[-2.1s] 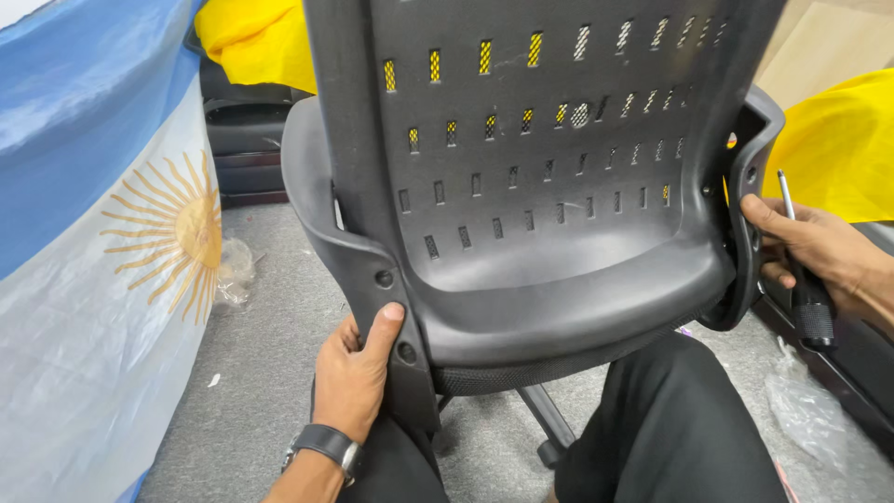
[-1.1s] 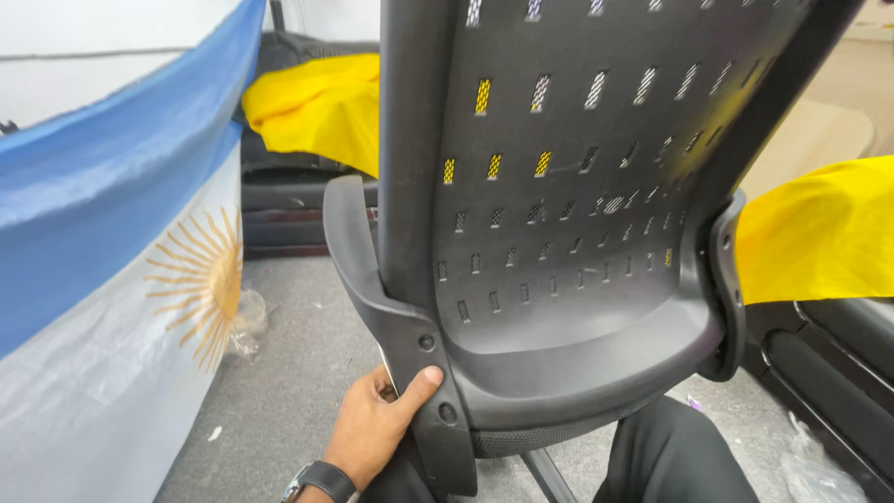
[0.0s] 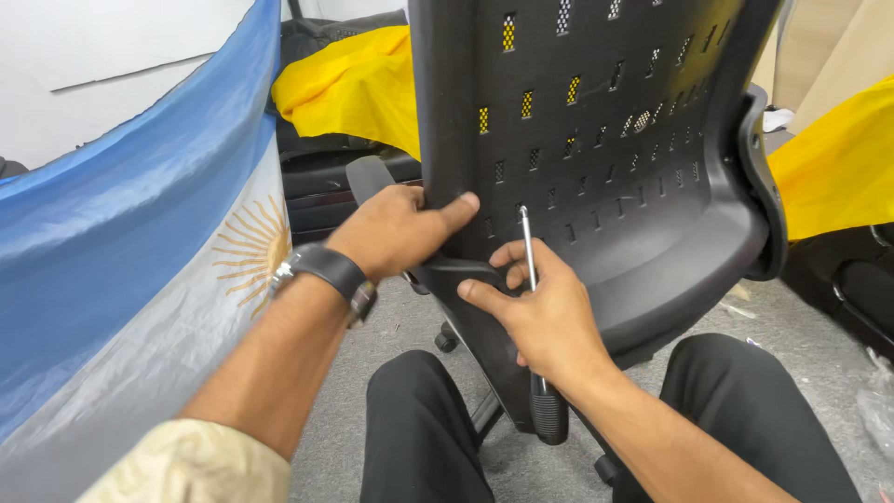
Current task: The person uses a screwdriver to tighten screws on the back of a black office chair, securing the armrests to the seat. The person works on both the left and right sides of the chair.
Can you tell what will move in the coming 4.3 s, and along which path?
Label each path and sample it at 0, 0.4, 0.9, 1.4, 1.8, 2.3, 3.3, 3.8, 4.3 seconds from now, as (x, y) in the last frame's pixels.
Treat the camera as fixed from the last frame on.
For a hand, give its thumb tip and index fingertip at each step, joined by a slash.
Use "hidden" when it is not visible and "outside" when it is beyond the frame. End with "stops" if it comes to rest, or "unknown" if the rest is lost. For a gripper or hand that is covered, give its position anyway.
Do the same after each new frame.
black office chair: (594, 224) (598, 233) (602, 238) (602, 231) (595, 224) (568, 234) (536, 234) (522, 228) (528, 226)
short black-handled Phillips screwdriver: (538, 328) (518, 308) (465, 275) (467, 258) (544, 335) (584, 351) (549, 362) (526, 333) (526, 339)
metal bolt: hidden (414, 261) (431, 266) (449, 271) (463, 275) (515, 306) (473, 332) (459, 312) (457, 321)
left hand: (469, 201)/(439, 226) (452, 155)/(445, 234) (467, 154)/(452, 236) (466, 201)/(465, 245) (485, 208)/(445, 234) (487, 199)/(436, 215) (444, 188)/(409, 233) (439, 183)/(423, 213) (434, 182)/(415, 224)
right hand: (455, 288)/(489, 272) (452, 288)/(455, 261) (399, 282)/(433, 291) (414, 278)/(430, 300) (491, 270)/(477, 280) (520, 323)/(521, 319) (488, 350)/(484, 341) (467, 325)/(463, 321) (471, 329)/(464, 328)

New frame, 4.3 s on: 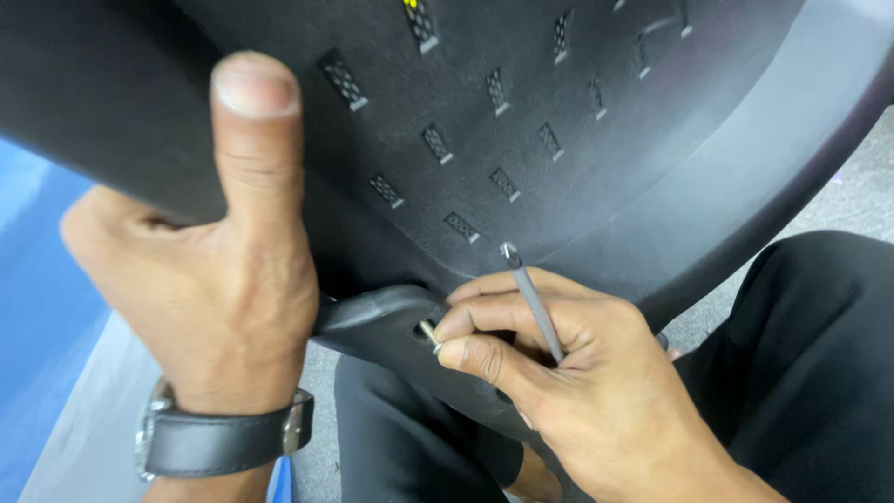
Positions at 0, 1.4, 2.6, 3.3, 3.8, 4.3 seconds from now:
black office chair: (552, 147) (555, 151) (554, 179) (550, 170) (570, 160) (563, 148)
short black-handled Phillips screwdriver: (559, 356) (503, 363) (486, 321) (476, 312) (496, 296) (500, 313)
metal bolt: (430, 335) (393, 319) hidden (383, 297) hidden hidden
left hand: (262, 85)/(287, 186) (290, 72)/(229, 80) (235, 139)/(249, 177) (210, 155)/(216, 146) (196, 166)/(210, 143) (178, 171)/(189, 132)
right hand: (456, 353)/(446, 341) (403, 338)/(408, 317) (396, 309)/(417, 265) (386, 314)/(408, 266) (392, 305)/(422, 273) (407, 303)/(422, 259)

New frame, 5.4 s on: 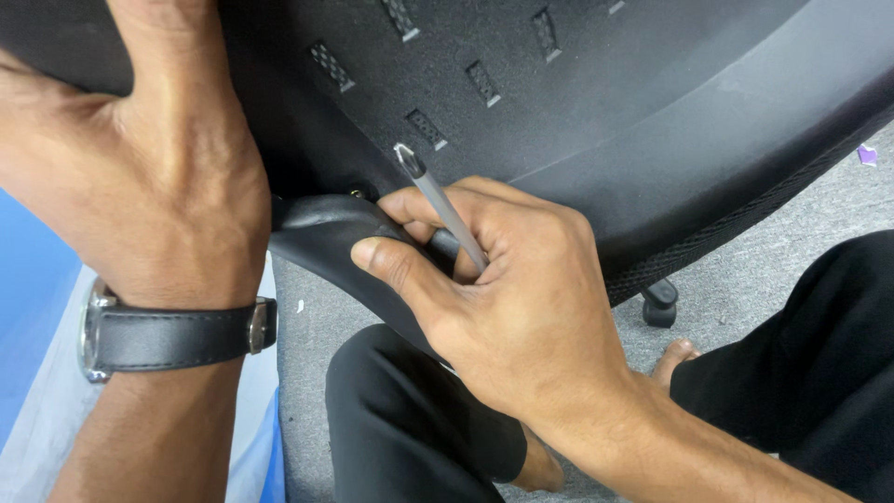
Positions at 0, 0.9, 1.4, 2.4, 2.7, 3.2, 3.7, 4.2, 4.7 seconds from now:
black office chair: (545, 77) (571, 51) (579, 51) (580, 75) (624, 36) (549, 53) (552, 64) (532, 86) (532, 65)
short black-handled Phillips screwdriver: (482, 265) (477, 282) (482, 280) (497, 250) (482, 273) (483, 281) (490, 292) (452, 277) (479, 293)
left hand: (151, 7)/(190, 62) outside/(154, 14) outside/(168, 18) (145, 39)/(102, 14) outside/(135, 59) (82, 6)/(144, 37) (109, 24)/(118, 20) (119, 18)/(145, 8) (126, 37)/(159, 20)
right hand: (365, 251)/(395, 223) (365, 278)/(406, 251) (372, 277)/(406, 240) (362, 280)/(391, 263) (357, 293)/(389, 269) (365, 289)/(388, 267) (368, 295)/(398, 282) (353, 314)/(336, 261) (367, 307)/(380, 261)

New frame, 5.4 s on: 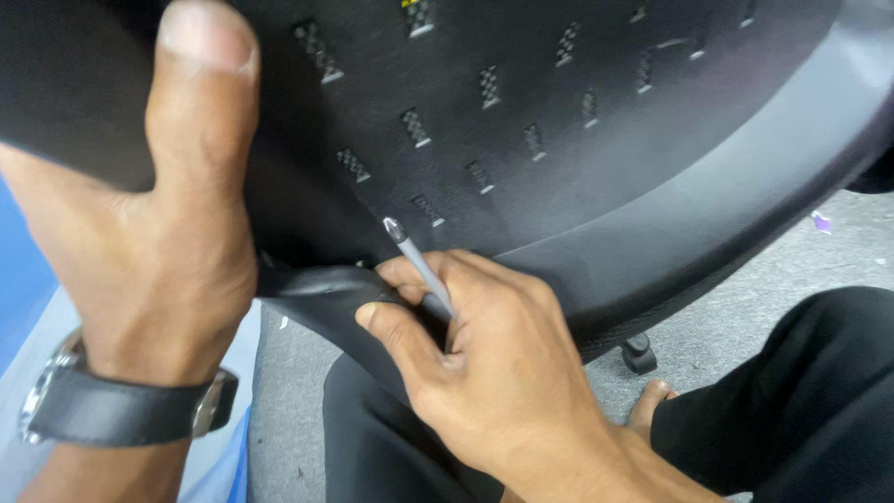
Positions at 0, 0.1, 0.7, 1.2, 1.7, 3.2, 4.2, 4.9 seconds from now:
black office chair: (534, 142) (542, 144) (571, 123) (578, 106) (586, 111) (630, 79) (566, 93) (556, 54)
short black-handled Phillips screwdriver: (453, 313) (462, 312) (548, 288) (781, 421) (766, 398) (790, 368) outside hidden
metal bolt: hidden hidden (399, 305) (453, 296) stops
left hand: (252, 86)/(237, 110) (268, 125)/(234, 184) (380, 71)/(313, 125) (383, 37)/(323, 74) (395, 57)/(324, 83) (405, 268)/(342, 153) (390, 209)/(302, 64) (404, 155)/(337, 32)
right hand: (367, 312)/(393, 277) (379, 308)/(403, 280) (423, 308)/(462, 282) (728, 245)/(717, 284) (701, 203)/(719, 261) (743, 207)/(728, 237) (716, 430)/(672, 378) outside

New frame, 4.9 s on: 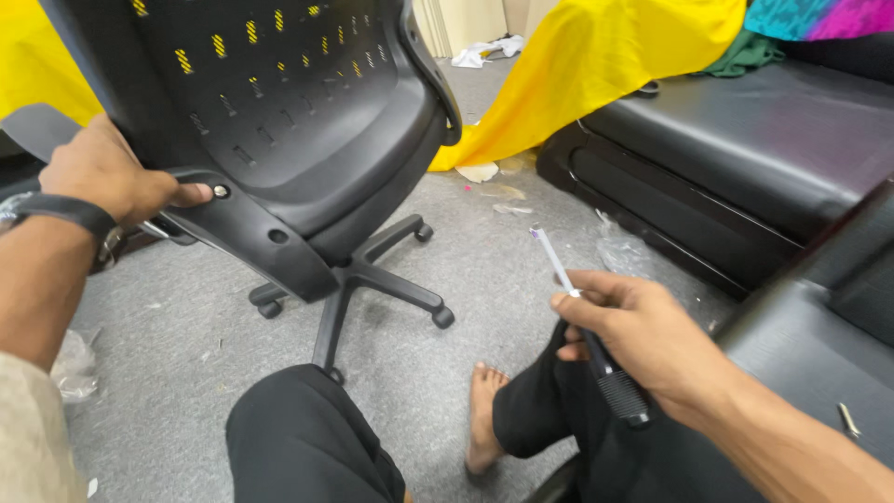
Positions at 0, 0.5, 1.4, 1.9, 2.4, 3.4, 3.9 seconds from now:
black office chair: (286, 140) (280, 138) (295, 138) (265, 146) (282, 139) (292, 133) (286, 167)
short black-handled Phillips screwdriver: (592, 335) (781, 434) (779, 425) (777, 428) (769, 455) (769, 455) hidden
long black-handled flathead screwdriver: hidden outside outside outside outside (814, 378) (491, 304)
left hand: (209, 198)/(155, 145) (206, 196)/(146, 141) (219, 185)/(171, 147) (239, 202)/(165, 157) (245, 190)/(159, 142) (264, 179)/(186, 130) (244, 215)/(172, 154)
right hand: (552, 297)/(556, 290) (726, 397)/(744, 377) (738, 419)/(776, 407) (746, 423)/(783, 405) (769, 462)/(810, 442) (812, 377)/(815, 355) (466, 311)/(476, 281)

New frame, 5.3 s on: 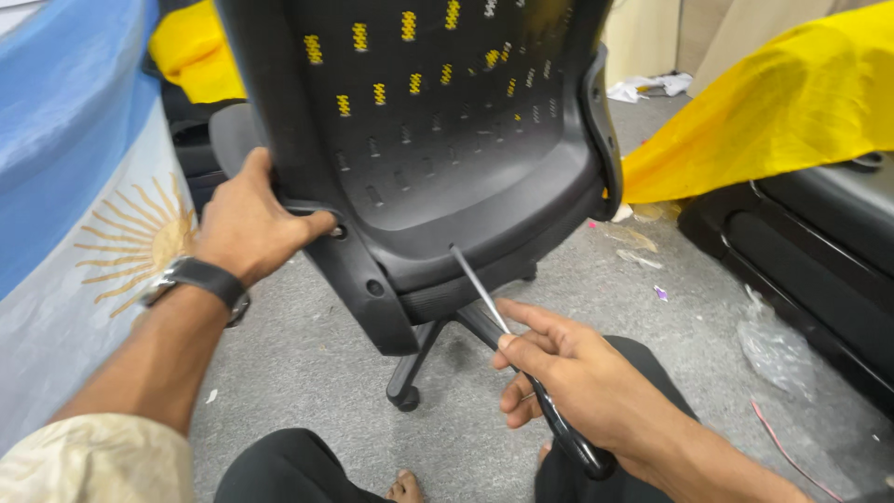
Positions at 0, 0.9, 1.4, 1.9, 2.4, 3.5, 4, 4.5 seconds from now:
long black-handled flathead screwdriver: (528, 366) (536, 348) (525, 352) (524, 357) (508, 375) (454, 340) (446, 342) (457, 326)
left hand: (329, 222)/(282, 179) (319, 198)/(299, 164) (325, 217)/(300, 155) (332, 208)/(289, 160) (336, 206)/(288, 157) (357, 243)/(306, 178) (361, 244)/(304, 180) (354, 235)/(297, 177)
right hand: (504, 343)/(498, 313) (528, 359)/(521, 355) (518, 353)/(510, 337) (514, 375)/(516, 350) (516, 409)/(526, 379) (451, 369)/(472, 342) (451, 349)/(450, 367) (450, 346)/(459, 337)

